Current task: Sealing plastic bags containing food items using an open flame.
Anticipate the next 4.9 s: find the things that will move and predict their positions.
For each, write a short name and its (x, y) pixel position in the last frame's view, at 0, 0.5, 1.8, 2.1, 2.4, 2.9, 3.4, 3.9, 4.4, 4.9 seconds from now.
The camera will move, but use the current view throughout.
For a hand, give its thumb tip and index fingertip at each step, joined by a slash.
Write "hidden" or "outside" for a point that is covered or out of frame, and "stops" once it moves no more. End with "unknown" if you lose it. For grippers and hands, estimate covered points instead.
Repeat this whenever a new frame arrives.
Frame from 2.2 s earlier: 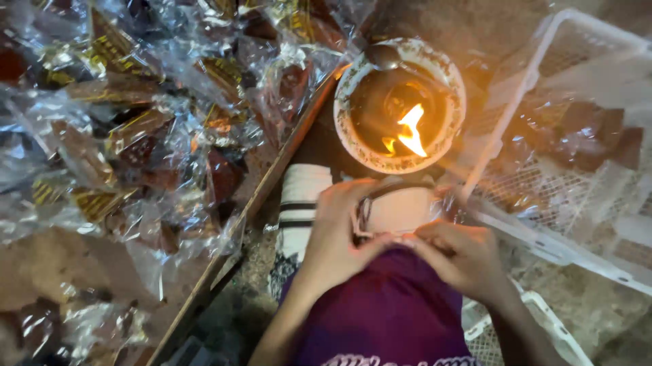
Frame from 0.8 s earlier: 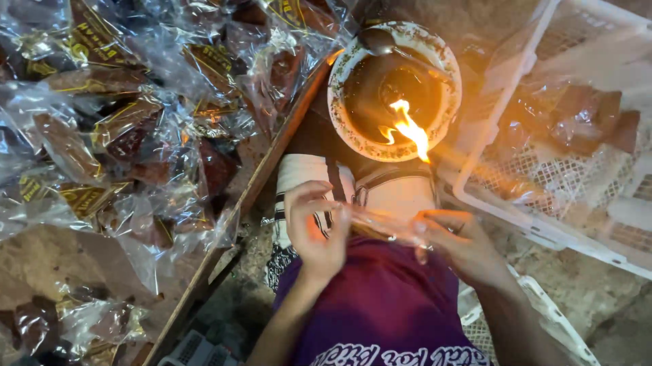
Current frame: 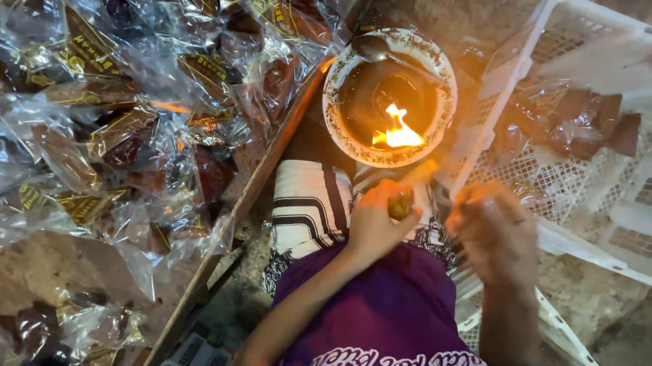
brown triangular food packet: hidden hidden (356, 199) (372, 212) (350, 213) (358, 213) (391, 170) (388, 205) (484, 192) hidden
left hand: (421, 214)/(401, 188) (430, 219)/(418, 210) (338, 186)/(342, 176) (355, 208)/(358, 195) (335, 197)/(331, 192) (360, 216)/(330, 189) (413, 183)/(407, 182) (400, 208)/(389, 179) (368, 163)/(371, 125) (262, 118)/(278, 116)
right hand: (470, 205)/(468, 213) (413, 187)/(418, 183) (384, 215)/(405, 171) (397, 202)/(402, 189) (426, 181)/(444, 156) (389, 218)/(398, 235) (457, 189)/(450, 191) (394, 206)/(406, 221) (455, 201)/(476, 185) (451, 201)/(465, 178)

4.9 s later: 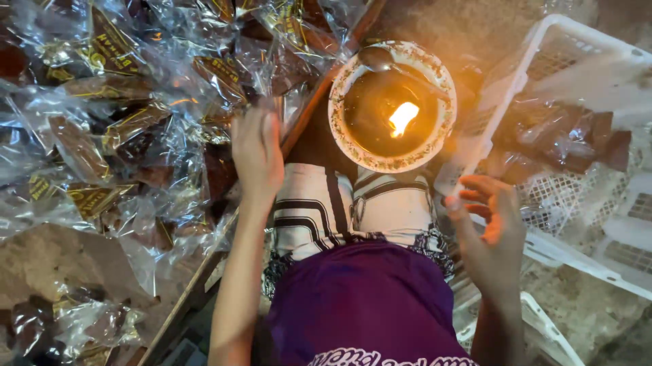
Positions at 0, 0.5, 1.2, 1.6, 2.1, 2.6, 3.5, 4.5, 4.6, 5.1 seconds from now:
brown triangular food packet: (265, 107) (357, 220) (358, 235) (363, 245) (369, 219) (384, 224) (351, 216) (377, 190) (385, 193) (555, 170)
left hand: (270, 115)/(285, 115) (336, 192)/(355, 170) (368, 239)/(349, 206) (356, 231)/(341, 196) (354, 219)/(340, 174) (359, 210)/(360, 216) (350, 186)/(335, 191) (365, 173)/(372, 173) (377, 171)/(386, 165) (291, 95)/(272, 76)
right hand: (450, 200)/(463, 178) (373, 215)/(381, 210) (401, 217)/(423, 163) (377, 236)/(385, 235) (374, 229)/(395, 238) (423, 206)/(430, 185) (375, 223)/(378, 231) (384, 182)/(387, 191) (404, 179)/(402, 178) (563, 188)/(533, 198)

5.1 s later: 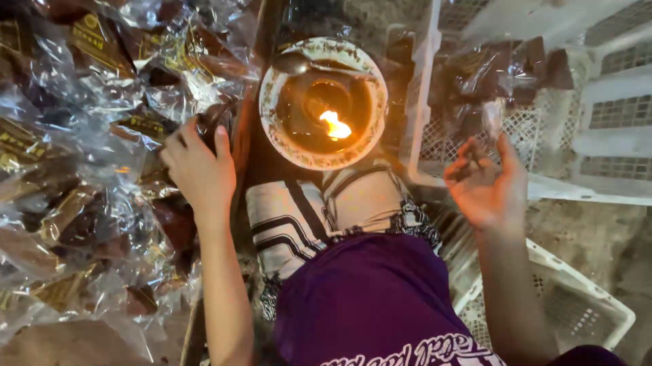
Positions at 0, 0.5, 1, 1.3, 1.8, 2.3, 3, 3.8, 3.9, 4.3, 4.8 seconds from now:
brown triangular food packet: (491, 120) (466, 121) (466, 121) (466, 121) (466, 121) (466, 121) (466, 121) hidden hidden hidden hidden
brown triangular food packet: hidden hidden (206, 161) (195, 173) (317, 211) (331, 235) (365, 239) (328, 228) (334, 233) (318, 245) (328, 256)
left hand: (219, 129)/(194, 117) (225, 127)/(189, 101) (216, 166)/(190, 152) (210, 173)/(181, 169) (293, 203)/(290, 191) (284, 231)/(326, 222) (343, 226)/(350, 210) (303, 215)/(296, 204) (305, 217)/(306, 216) (305, 215)/(289, 216) (336, 277)/(288, 244)
right hand: (503, 135)/(481, 152) (486, 143)/(485, 148) (467, 152)/(460, 154) (415, 177)/(403, 178) (328, 217)/(336, 171) (343, 207)/(339, 207) (382, 181)/(390, 207) (364, 216)/(385, 159) (368, 218)/(379, 176) (333, 259)/(340, 244) (364, 265)/(380, 289)

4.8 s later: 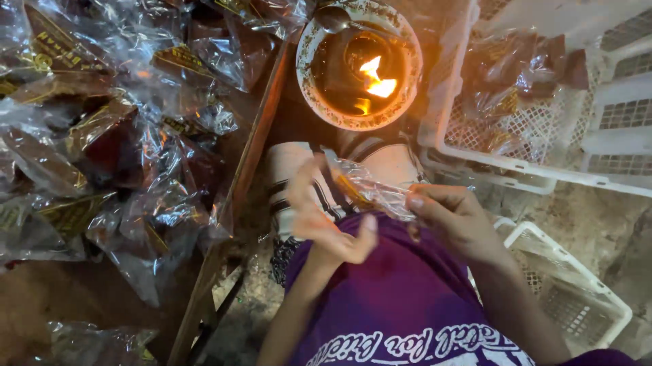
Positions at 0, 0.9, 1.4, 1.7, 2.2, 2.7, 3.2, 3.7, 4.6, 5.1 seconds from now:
brown triangular food packet: (367, 193) (376, 198) (369, 143) (372, 166) hidden hidden hidden hidden hidden hidden
brown triangular food packet: hidden hidden hidden hidden hidden (298, 149) (378, 162) (336, 178) (400, 184) (383, 140)
left hand: (378, 208)/(333, 169) (383, 216)/(367, 183) (365, 175)/(384, 179) (354, 147)/(364, 128) (184, 91)/(134, 101) (283, 132)/(285, 140) (362, 168)/(351, 156) (334, 144)/(324, 164) (415, 200)/(400, 178) (404, 150)/(402, 158)
right hand: (404, 202)/(418, 227) (387, 182)/(390, 193) (364, 117)/(368, 126) (384, 144)/(391, 152) (514, 98)/(540, 105) (386, 158)/(397, 102) (417, 142)/(434, 126) (363, 175)/(381, 187) (447, 135)/(440, 134) (420, 132)/(419, 126)

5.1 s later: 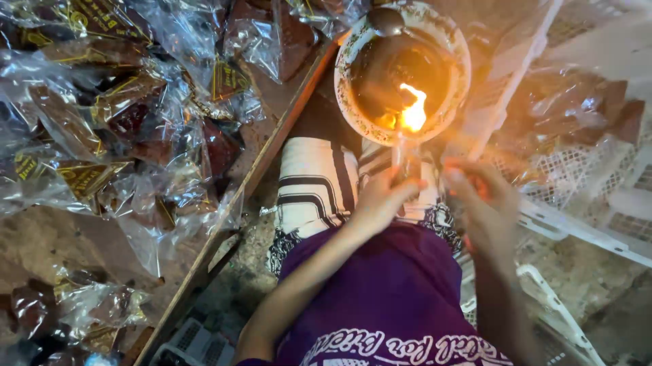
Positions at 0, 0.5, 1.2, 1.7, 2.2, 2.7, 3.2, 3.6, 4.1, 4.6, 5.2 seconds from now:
brown triangular food packet: (405, 168) (399, 198) hidden hidden hidden hidden hidden hidden hidden hidden hidden
dark red-brown triangular food packet: (218, 148) (218, 148) (220, 141) (221, 141) (335, 201) (360, 201) (408, 148) (398, 195) (430, 171) hidden hidden
brown gold-labelled food packet: (126, 102) (126, 102) (126, 102) (126, 102) (126, 102) (126, 102) (126, 102) (126, 102) (126, 102) (119, 166) (372, 193)
left hand: (426, 186)/(421, 188) (384, 204)/(406, 171) (235, 152)/(216, 133) (243, 139)/(228, 146) (317, 174)/(316, 174) (325, 180)/(311, 179) (421, 168)/(420, 155) (414, 215)/(406, 183) (331, 186)/(348, 152) (144, 158)/(96, 153) (348, 168)/(345, 154)
right hand: (447, 175)/(448, 166) (412, 189)/(424, 187) (449, 179)/(478, 148) (408, 197)/(405, 182) (462, 156)/(487, 135) (393, 207)/(401, 225) (531, 166)/(537, 164) (404, 185)/(408, 185) (405, 190)/(424, 162) (507, 138)/(520, 129) (444, 162)/(459, 140)

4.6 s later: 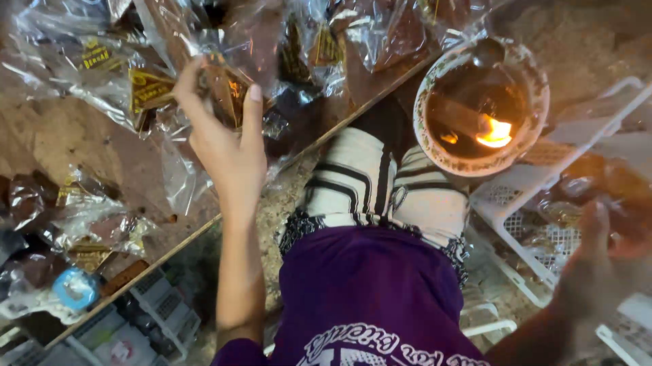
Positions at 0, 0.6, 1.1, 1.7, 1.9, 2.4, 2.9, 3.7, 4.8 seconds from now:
brown gold-labelled food packet: (226, 91) (436, 208) (447, 191) (456, 188) (442, 188) (550, 214) hidden hidden hidden
reddish-brown triangular food packet: (234, 91) (234, 91) (234, 91) (234, 91) (234, 91) (234, 91) (331, 132) (444, 224) (435, 239)
left hand: (254, 93)/(212, 70) (422, 176)/(416, 161) (439, 150)/(425, 158) (442, 170)/(444, 189) (435, 168)/(423, 173) (433, 143)/(416, 116) (369, 129)/(345, 118) (439, 211)/(431, 192) (386, 169)/(394, 157)
right hand: (596, 202)/(612, 199) (520, 203)/(536, 188) (473, 234)/(475, 253) (481, 164)/(473, 176) (474, 165)/(467, 182) (582, 213)/(561, 204) (432, 224)/(480, 180) (535, 218)/(542, 212) (467, 245)/(468, 252)

